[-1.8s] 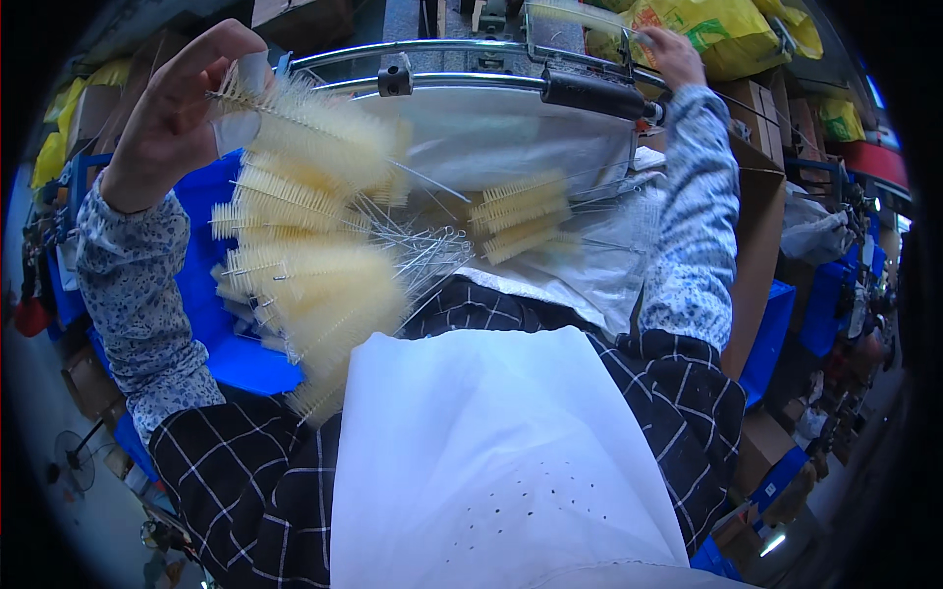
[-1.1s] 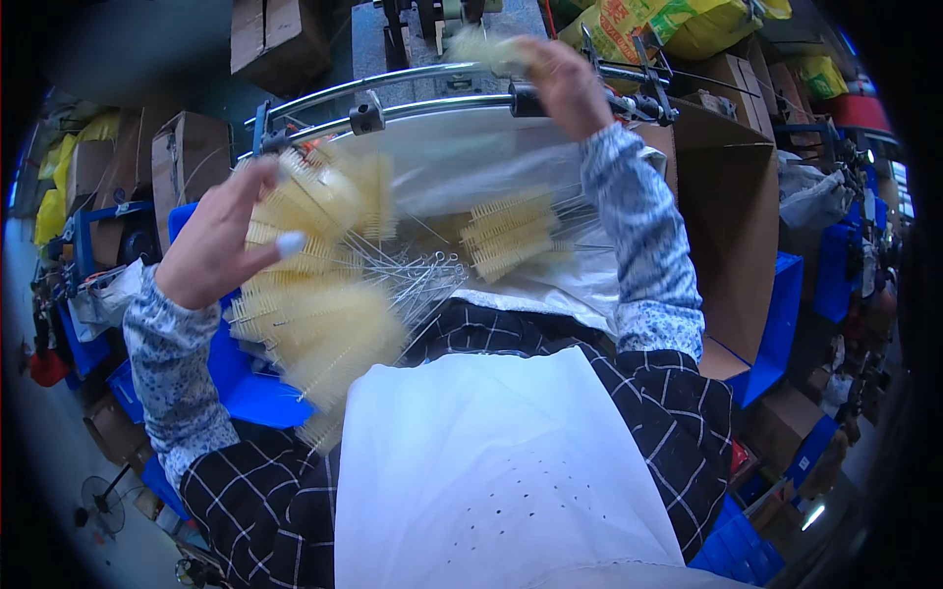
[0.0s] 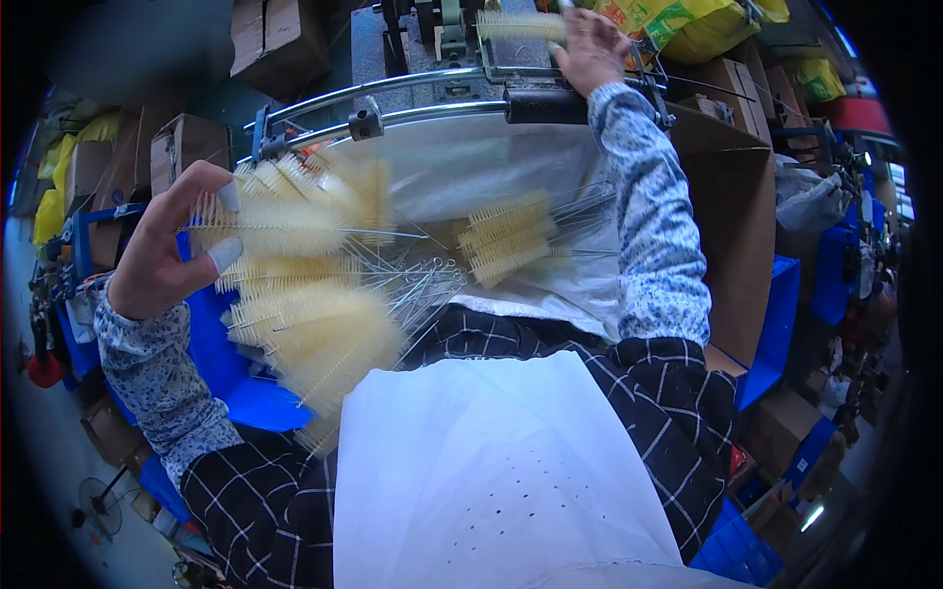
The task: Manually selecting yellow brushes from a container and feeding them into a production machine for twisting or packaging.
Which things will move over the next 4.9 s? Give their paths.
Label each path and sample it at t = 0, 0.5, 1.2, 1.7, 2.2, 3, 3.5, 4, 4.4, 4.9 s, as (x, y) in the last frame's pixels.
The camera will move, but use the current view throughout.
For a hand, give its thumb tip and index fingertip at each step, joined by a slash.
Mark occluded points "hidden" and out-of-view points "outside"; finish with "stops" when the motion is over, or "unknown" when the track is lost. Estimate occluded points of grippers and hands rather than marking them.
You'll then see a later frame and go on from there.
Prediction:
yellow bottle brush: (526, 25) (491, 23) (498, 24) (574, 30) hidden hidden hidden hidden hidden hidden
yellow bottle brush: (277, 227) (269, 220) (272, 200) (329, 182) (398, 152) (521, 36) (524, 36) (520, 24) (528, 27) (445, 26)
sliding metal carriage with black grip: (553, 103) (518, 105) (527, 104) (558, 106) (558, 106) (558, 106) (558, 106) (558, 106) (560, 108) (475, 107)
left hand: (213, 261)/(230, 179) (191, 262)/(204, 169) (192, 239)/(200, 154) (252, 206)/(275, 115) (359, 216)/(342, 125) (277, 341)/(291, 313) (275, 362)/(291, 335) (336, 409)/(368, 361) (309, 410)/(347, 370) (291, 427)/(321, 390)
right hand: (563, 38)/(565, 12) (540, 44)/(547, 25) (553, 46)/(560, 29) (649, 59)/(635, 43) (472, 149)/(449, 132) (554, 50)/(543, 35) (550, 49)/(542, 34) (552, 35)/(531, 18) (574, 52)/(585, 29) (501, 44)/(509, 24)

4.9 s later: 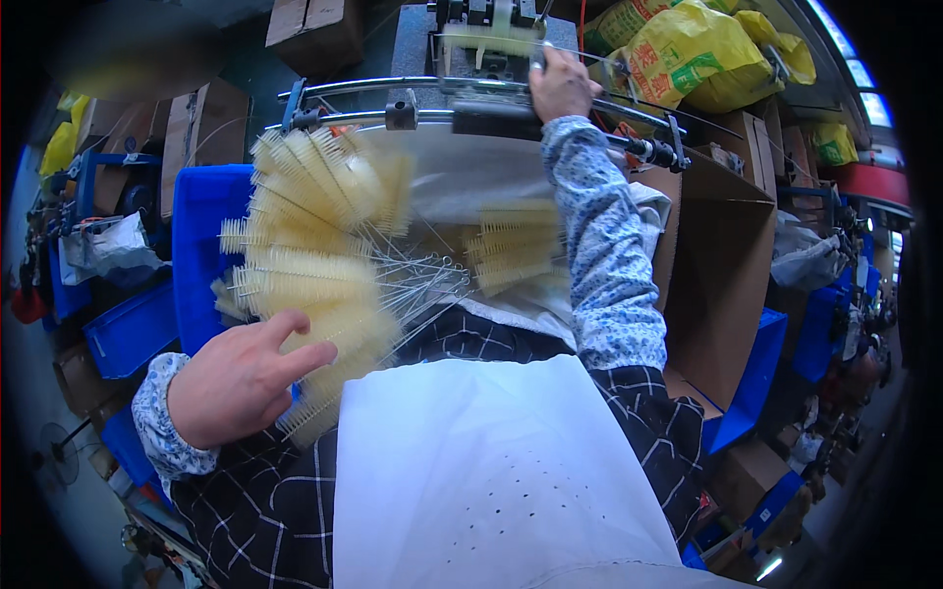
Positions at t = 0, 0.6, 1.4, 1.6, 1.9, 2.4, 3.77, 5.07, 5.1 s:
yellow bottle brush: (489, 41) (554, 50) (550, 259) stops
yellow bottle brush: hidden (281, 305) (452, 222) (432, 226) (574, 69) (558, 63) (547, 53) (524, 45) (521, 46)
sliding metal carriage with black grip: (504, 122) (570, 131) (585, 135) (585, 135) (585, 135) (585, 135) (570, 135) (541, 123) (536, 126)
left hand: (282, 391)/(320, 357) (178, 349)/(171, 304) (354, 231)/(411, 179) (389, 245)/(427, 196) (329, 408)/(366, 364) (326, 379)/(357, 358) (509, 191)/(542, 125) (301, 269)/(333, 231) (299, 265)/(333, 229)
right hand: (539, 68)/(549, 50) (596, 81)/(604, 65) (622, 191)/(595, 150) (477, 237)/(440, 208) (594, 86)/(584, 68) (578, 77)/(566, 60) (567, 63)/(551, 51) (573, 78)/(583, 58) (569, 77)/(579, 57)

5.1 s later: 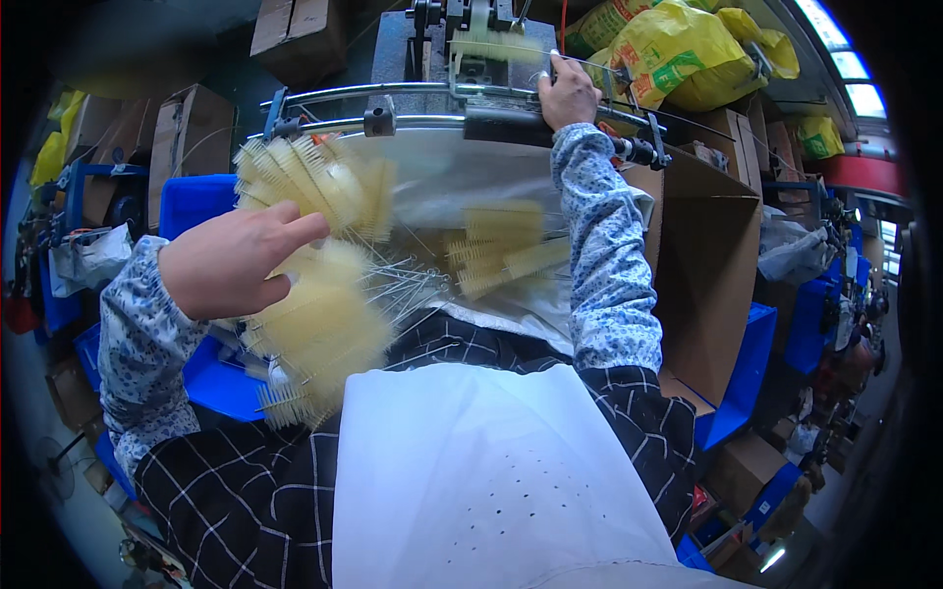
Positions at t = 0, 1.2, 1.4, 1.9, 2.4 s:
yellow bottle brush: (498, 46) (530, 50) (542, 54) (555, 52) hidden
yellow bottle brush: hidden (290, 216) (272, 218) (309, 234) (415, 207)
sliding metal carriage with black grip: (514, 125) (549, 130) (563, 133) stops
left hand: (276, 275)/(310, 236) (225, 236)/(266, 190) (185, 242)/(229, 181) (234, 246)/(278, 199) (348, 222)/(400, 164)
right hand: (547, 75)/(557, 55) (575, 79)/(584, 61) (598, 73)/(603, 58) (626, 71)/(615, 65) (575, 194)/(547, 147)

